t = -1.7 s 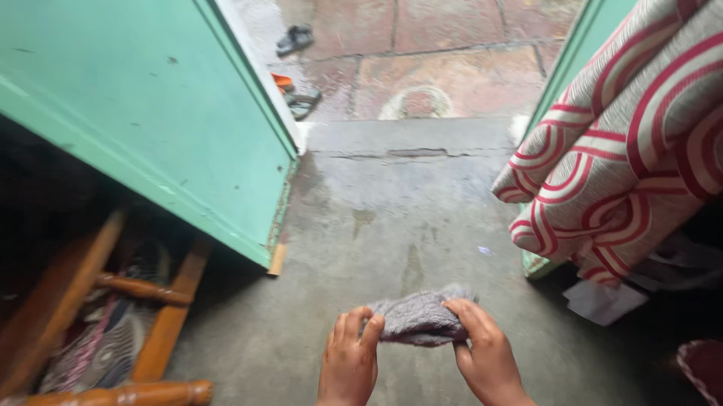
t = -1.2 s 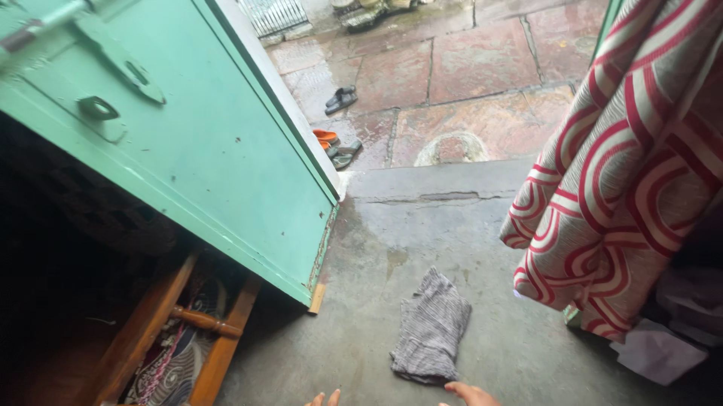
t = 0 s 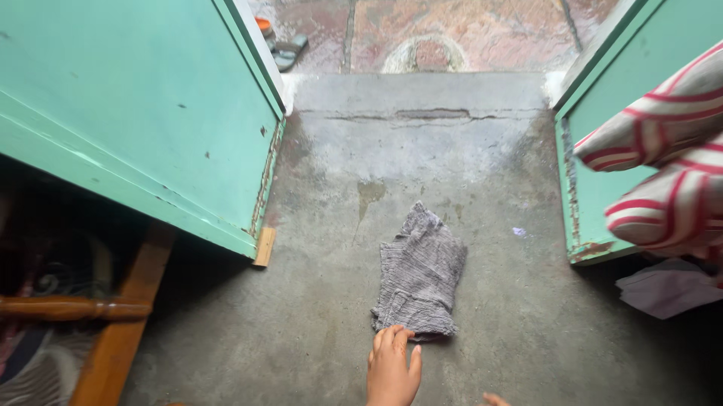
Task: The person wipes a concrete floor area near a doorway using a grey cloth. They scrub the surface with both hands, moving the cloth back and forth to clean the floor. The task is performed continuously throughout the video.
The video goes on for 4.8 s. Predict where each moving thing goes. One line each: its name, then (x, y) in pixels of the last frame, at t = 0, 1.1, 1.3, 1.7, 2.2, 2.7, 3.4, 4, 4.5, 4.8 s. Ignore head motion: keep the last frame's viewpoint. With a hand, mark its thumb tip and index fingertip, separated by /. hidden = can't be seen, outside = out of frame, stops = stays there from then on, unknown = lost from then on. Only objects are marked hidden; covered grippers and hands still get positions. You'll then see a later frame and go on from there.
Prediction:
grey cloth: (419, 276) (413, 235) (411, 221) (407, 206) (411, 200) (409, 192) (406, 188) (411, 189) stops
left hand: (417, 350)/(410, 335) (394, 216)/(376, 196) (392, 202)/(375, 184) (392, 184)/(376, 165) (396, 179)/(380, 160) (395, 174)/(378, 157) (393, 173)/(377, 157) (395, 174)/(379, 159) stops
right hand: (468, 392)/(467, 375) (404, 230)/(401, 201) (403, 213)/(399, 185) (402, 194)/(400, 168) (406, 185)/(404, 163) (404, 180)/(402, 160) (402, 176)/(401, 158) (404, 177)/(404, 160) (406, 181)/(408, 169) (407, 183)/(409, 172)

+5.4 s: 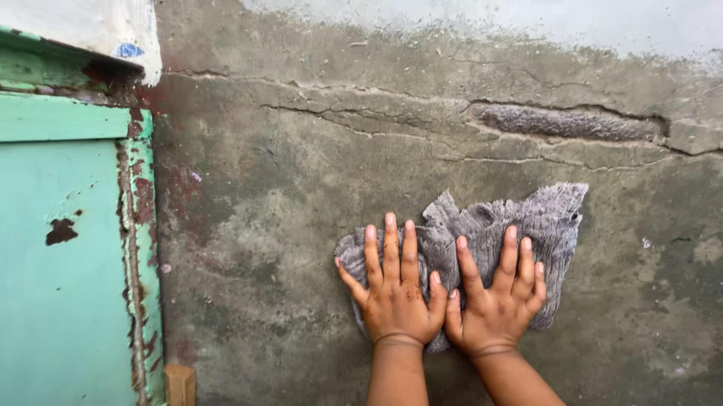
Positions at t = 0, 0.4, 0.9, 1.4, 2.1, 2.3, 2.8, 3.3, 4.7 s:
grey cloth: (459, 262) (460, 269) (459, 271) (460, 272) (444, 277) (443, 279) (443, 282) (435, 298) (444, 303)
left hand: (435, 275)/(406, 222) (437, 276)/(410, 224) (429, 281)/(406, 236) (436, 287)/(412, 237) (421, 280)/(393, 231) (420, 282)/(393, 234) (420, 280)/(395, 234) (428, 306)/(424, 277) (431, 321)/(392, 286)
right hand: (453, 284)/(462, 237) (454, 288)/(464, 242) (458, 283)/(461, 247) (456, 299)/(466, 253) (444, 293)/(450, 253) (443, 296)/(448, 254) (441, 296)/(451, 257) (440, 297)/(448, 268) (468, 268)/(525, 263)

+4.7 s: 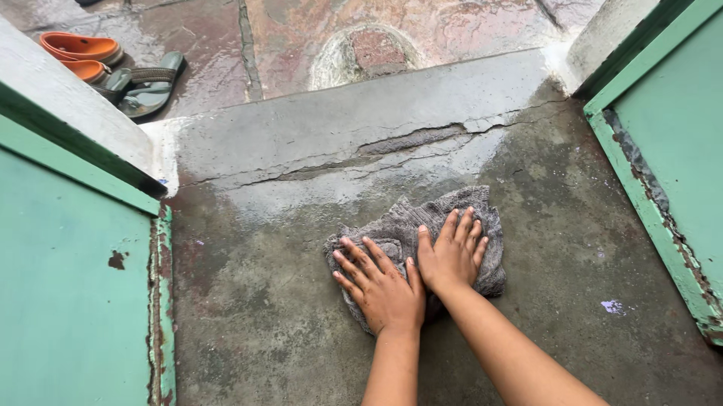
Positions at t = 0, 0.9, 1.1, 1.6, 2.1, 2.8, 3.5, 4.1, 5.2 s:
grey cloth: (418, 257) (426, 230) (426, 220) (425, 210) (417, 209) (332, 235) (276, 172) (254, 145) (231, 132)
left hand: (407, 258)/(361, 237) (413, 237)/(377, 207) (411, 228)/(379, 197) (410, 222)/(378, 192) (401, 222)/(368, 192) (313, 254)/(273, 232) (257, 186)/(213, 167) (236, 153)/(199, 134) (205, 123)/(177, 110)
right hand: (423, 228)/(460, 210) (415, 205)/(452, 183) (417, 198)/(451, 176) (413, 191)/(441, 166) (405, 190)/(424, 160) (315, 231)/(328, 194) (252, 168)/(265, 139) (230, 133)/(247, 111) (207, 119)/(207, 94)

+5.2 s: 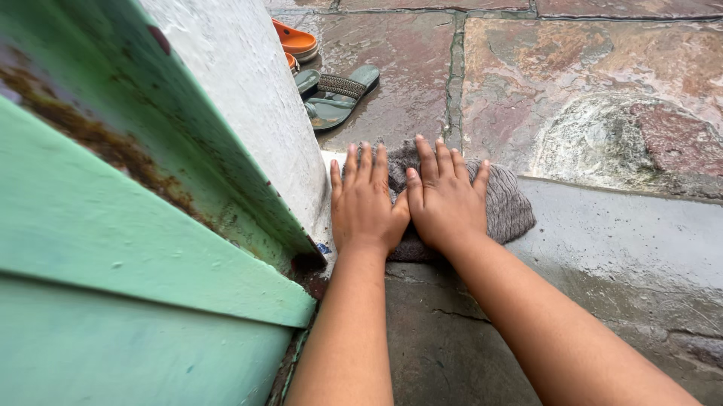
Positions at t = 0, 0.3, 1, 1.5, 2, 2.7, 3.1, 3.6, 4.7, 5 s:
grey cloth: (435, 205) (440, 233) (520, 400) outside outside outside outside (668, 341) (695, 290) outside
left hand: (409, 182)/(377, 145) (407, 232)/(374, 185) (484, 402)/(447, 332) outside outside outside outside (670, 368)/(600, 318) (541, 316)/(526, 262) (494, 298)/(487, 256)
right hand: (411, 174)/(424, 136) (411, 223)/(422, 177) (488, 399)/(506, 345) outside outside outside outside (644, 344)/(619, 288) (708, 239)/(701, 199) outside

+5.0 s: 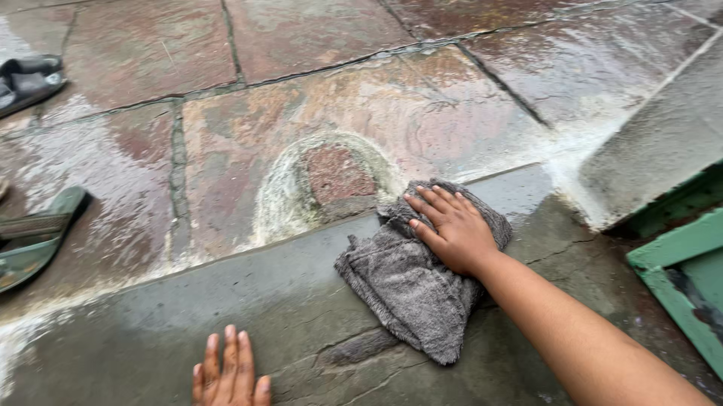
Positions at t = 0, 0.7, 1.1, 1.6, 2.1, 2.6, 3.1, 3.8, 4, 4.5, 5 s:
grey cloth: (423, 266) (540, 254) (572, 298) (481, 308) (326, 348) (408, 302) (534, 263) (436, 321) (340, 360) (378, 307) (556, 270)
left hand: (264, 375)/(242, 338) (254, 374)/(239, 337) (273, 378)/(252, 339) (275, 372)/(248, 331) (265, 369)/(234, 329) (262, 371)/(232, 331) (268, 378)/(235, 338) (276, 376)/(237, 337) stops
right hand: (414, 227)/(409, 196) (540, 222)/(556, 193) (576, 268)/(579, 227) (473, 267)/(486, 234) (298, 324)/(295, 279) (394, 257)/(389, 221) (527, 230)/(528, 200) (413, 291)/(425, 246) (309, 331)/(314, 279) (361, 269)/(356, 233) (549, 241)/(556, 207)

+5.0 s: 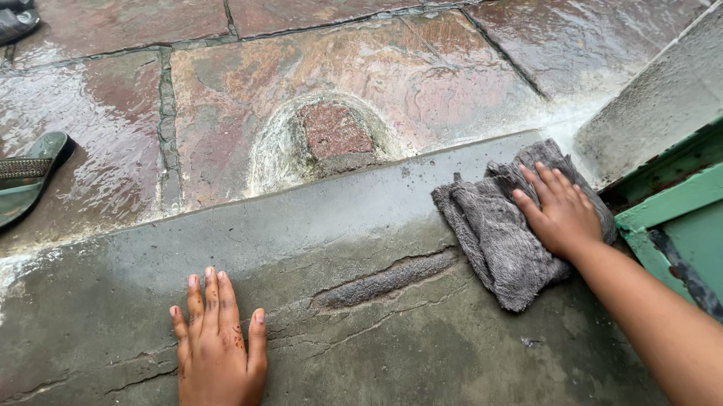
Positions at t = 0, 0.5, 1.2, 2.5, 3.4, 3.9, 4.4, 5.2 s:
grey cloth: (520, 223) (468, 295) (358, 268) (456, 359) (350, 275) (512, 289) (411, 372) (332, 310)
left hand: (257, 309)/(216, 272) (258, 305)/(207, 270) (248, 305)/(211, 275) (252, 305)/(206, 275) (246, 304)/(213, 275) (245, 308)/(211, 279) (234, 306)/(197, 279) (236, 306)/(209, 278)
right hand: (515, 196)/(524, 166) (451, 263)/(462, 224) (338, 228)/(334, 190) (442, 315)/(448, 268) (320, 241)/(315, 196) (507, 252)/(513, 211) (398, 342)/(394, 285) (306, 263)/(294, 222)

